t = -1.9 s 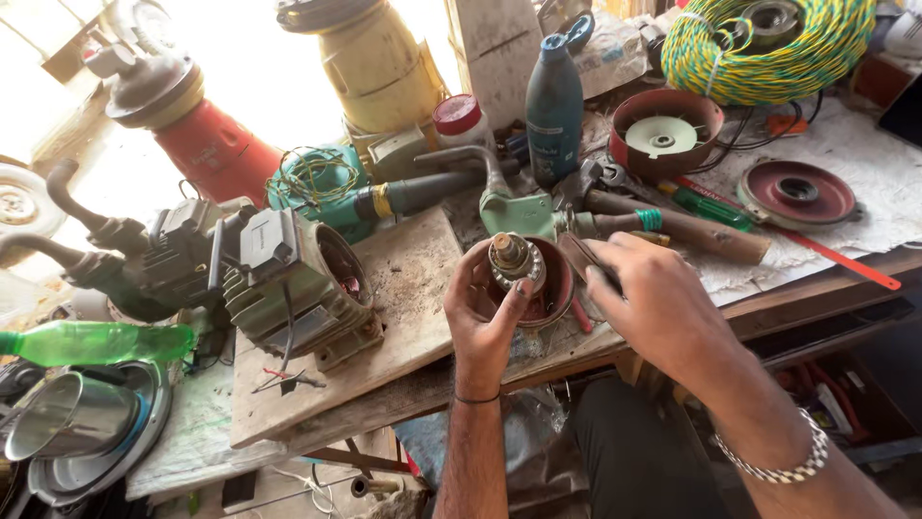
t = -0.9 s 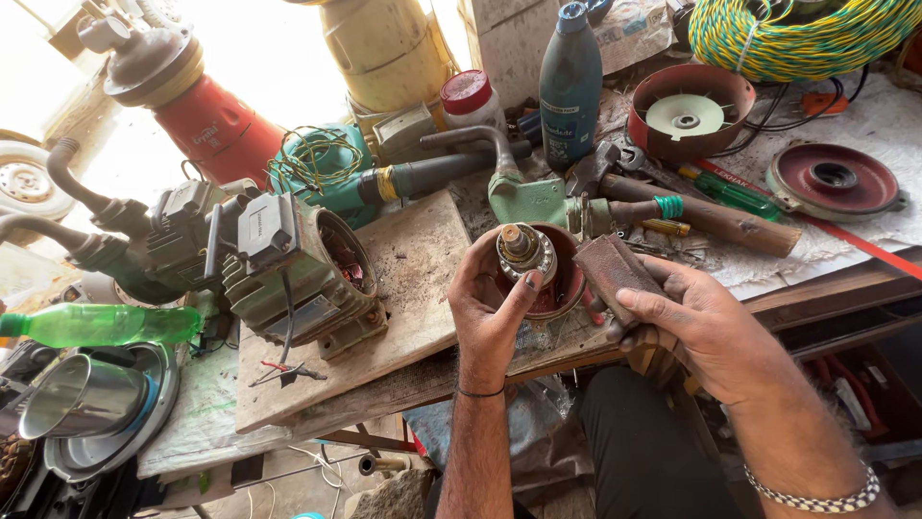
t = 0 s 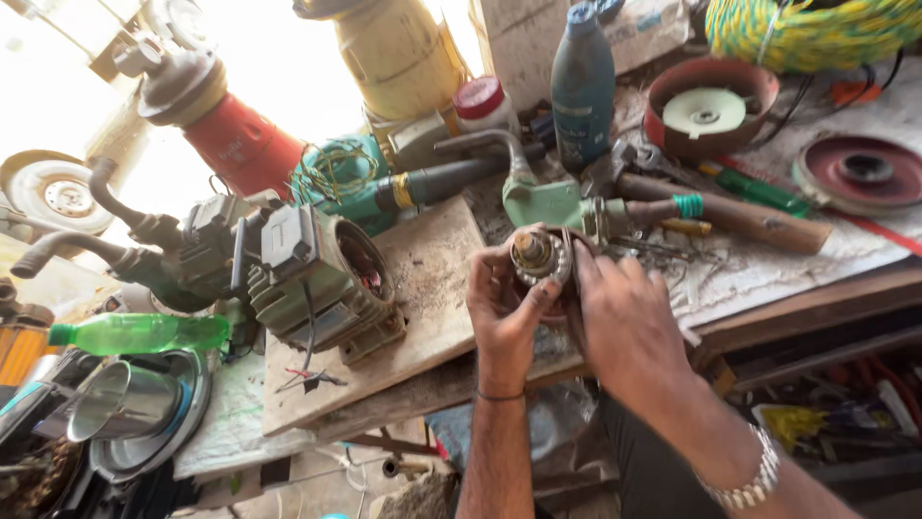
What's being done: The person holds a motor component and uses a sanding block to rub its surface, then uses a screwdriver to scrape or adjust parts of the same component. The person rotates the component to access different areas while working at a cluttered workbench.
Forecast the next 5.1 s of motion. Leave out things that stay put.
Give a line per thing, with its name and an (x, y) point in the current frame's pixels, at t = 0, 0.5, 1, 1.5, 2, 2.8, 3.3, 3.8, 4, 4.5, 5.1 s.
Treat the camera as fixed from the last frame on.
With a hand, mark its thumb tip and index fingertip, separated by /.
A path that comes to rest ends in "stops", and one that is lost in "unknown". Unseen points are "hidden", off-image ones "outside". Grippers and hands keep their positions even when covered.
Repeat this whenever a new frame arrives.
brown sanding block: (572, 268) (569, 292) (564, 297) (566, 285) (571, 271) (570, 266) (574, 277) (573, 266) (576, 271) (580, 267) (580, 275)
left hand: (555, 277)/(524, 249) (553, 283)/(521, 260) (554, 279)/(522, 257) (546, 282)/(518, 261) (548, 275)/(518, 257) (546, 278)/(524, 248) (552, 280)/(518, 251) (544, 279)/(517, 235) (554, 279)/(536, 237) (561, 283)/(525, 249) (559, 279)/(536, 232)
right hand: (585, 310)/(586, 246) (577, 329)/(591, 265) (581, 324)/(584, 270) (577, 315)/(578, 244) (583, 313)/(583, 252) (578, 297)/(576, 234) (582, 318)/(588, 260) (578, 314)/(586, 258) (579, 315)/(583, 264) (572, 304)/(577, 264) (586, 313)/(590, 251)

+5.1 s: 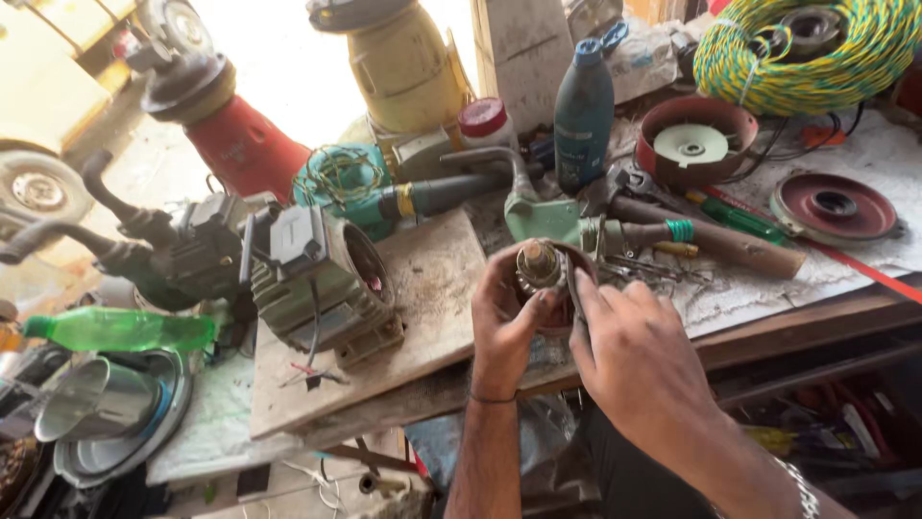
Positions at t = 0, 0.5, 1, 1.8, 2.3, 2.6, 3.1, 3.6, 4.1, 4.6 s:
brown sanding block: (573, 290) (578, 279) (574, 284) (571, 287) (574, 286) (582, 286) (585, 304) (582, 285) (578, 300) (576, 284)
left hand: (556, 291)/(534, 245) (558, 288)/(525, 252) (546, 290)/(533, 246) (535, 292)/(528, 247) (548, 287)/(532, 242) (555, 292)/(538, 241) (552, 291)/(536, 244) (565, 285)/(533, 250) (555, 293)/(541, 251) (542, 291)/(519, 249)

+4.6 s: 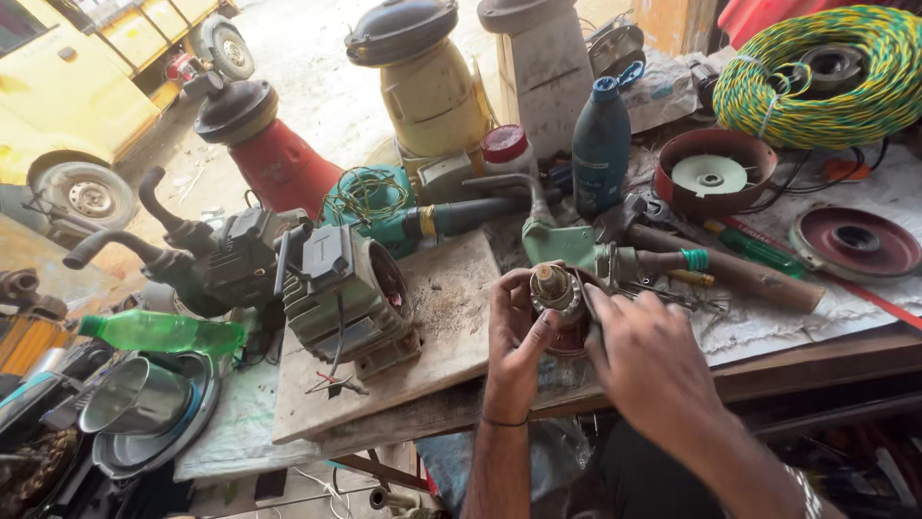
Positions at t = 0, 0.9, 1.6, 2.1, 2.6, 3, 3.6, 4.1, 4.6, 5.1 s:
brown sanding block: (591, 307) (594, 310) (685, 311) (678, 315) (656, 330) (627, 312) (591, 312) stops
left hand: (556, 313)/(535, 271) (548, 319)/(531, 283) (544, 314)/(530, 279) (539, 318)/(524, 281) (552, 319)/(531, 270) (556, 318)/(536, 272) (560, 317)/(537, 282) (559, 316)/(537, 278) (576, 309)/(556, 266) (567, 313)/(537, 281)
right hand: (586, 349)/(589, 287) (599, 325)/(596, 287) (718, 327)/(704, 325) (687, 346)/(690, 315) (672, 336)/(659, 311) (617, 325)/(628, 298) (588, 342)/(594, 290) (589, 325)/(593, 291) (591, 329)/(597, 287) (589, 336)/(597, 291)

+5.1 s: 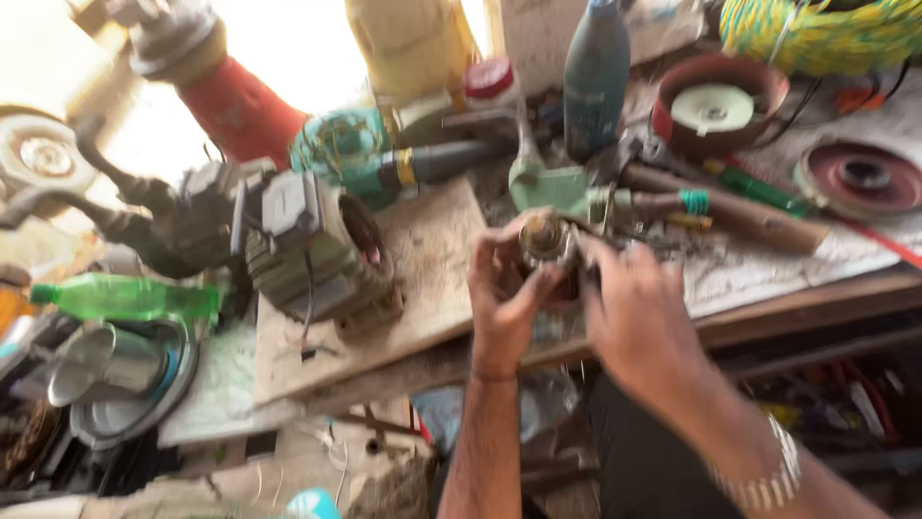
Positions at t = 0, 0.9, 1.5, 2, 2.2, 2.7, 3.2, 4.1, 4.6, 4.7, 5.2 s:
left hand: (556, 264)/(525, 231) (542, 265)/(518, 236) (556, 264)/(523, 218) (553, 262)/(537, 223) (566, 262)/(532, 224) (568, 268)/(526, 234) (567, 254)/(545, 207) (553, 266)/(531, 219) (563, 265)/(537, 212) (575, 255)/(535, 214) (577, 267)/(531, 219)
right hand: (579, 287)/(587, 240) (577, 285)/(584, 237) (578, 282)/(583, 230) (588, 281)/(594, 238) (590, 273)/(593, 231) (594, 272)/(595, 221) (589, 279)/(590, 230) (577, 278)/(582, 235) (582, 284)/(588, 236) (584, 283)/(591, 234) (589, 279)/(589, 222)

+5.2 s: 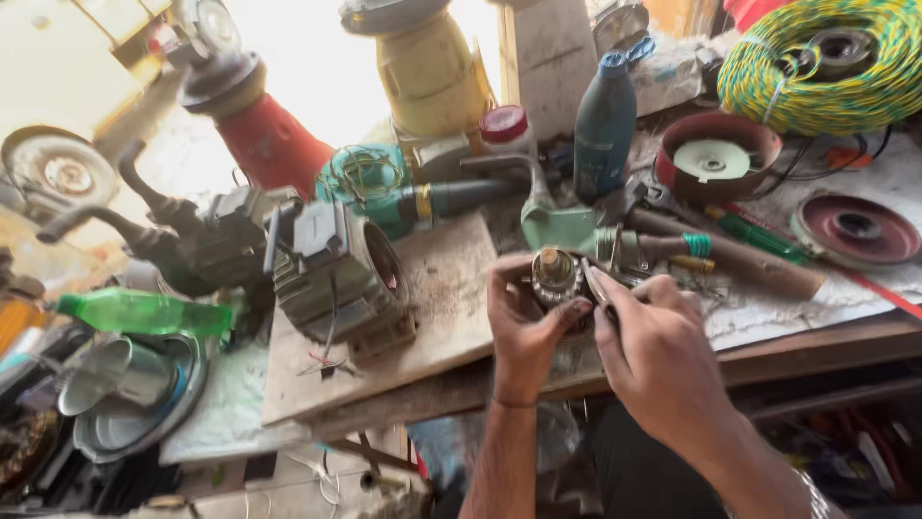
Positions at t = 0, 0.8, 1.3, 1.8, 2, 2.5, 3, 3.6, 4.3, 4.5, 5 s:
motor rotor with shaft and ball bearing: (555, 277) (562, 275) (566, 276) (562, 273) (561, 270) (567, 274) (570, 271) (575, 270) (579, 266) stops
brown sanding block: (596, 290) (604, 301) (612, 291) (606, 285) (609, 282) (608, 292) (615, 289) (625, 278) (630, 280) (636, 282) (638, 285)
left hand: (585, 302)/(541, 255) (591, 293)/(545, 249) (586, 304)/(547, 261) (586, 294)/(556, 250) (580, 298)/(549, 246) (586, 291)/(551, 258) (592, 294)/(562, 239) (599, 287)/(562, 245) (590, 294)/(563, 249) (608, 285)/(565, 248) (595, 292)/(581, 248)
right hand: (596, 315)/(597, 261) (595, 314)/(605, 268) (610, 315)/(612, 266) (600, 314)/(599, 265) (600, 310)/(603, 263) (611, 310)/(609, 264) (608, 305)/(613, 262) (614, 302)/(612, 258) (617, 304)/(614, 260) (625, 310)/(626, 263) (635, 310)/(630, 269)

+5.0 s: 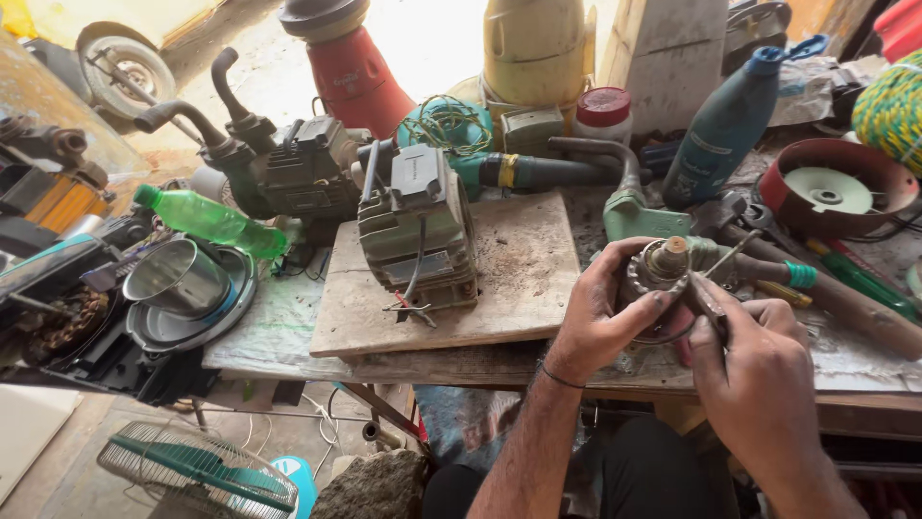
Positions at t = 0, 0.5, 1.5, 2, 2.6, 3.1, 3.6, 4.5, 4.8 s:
brown sanding block: (707, 301) (720, 309) (711, 315) (713, 308) (699, 310) (746, 306) (712, 307) (704, 308) (695, 303)
right hand: (698, 326)/(702, 283) (704, 330)/(708, 280) (699, 334)/(706, 288) (693, 326)/(703, 280) (687, 334)/(699, 284) (748, 327)/(758, 299) (711, 328)/(717, 287) (690, 326)/(697, 278) (694, 332)/(702, 281)

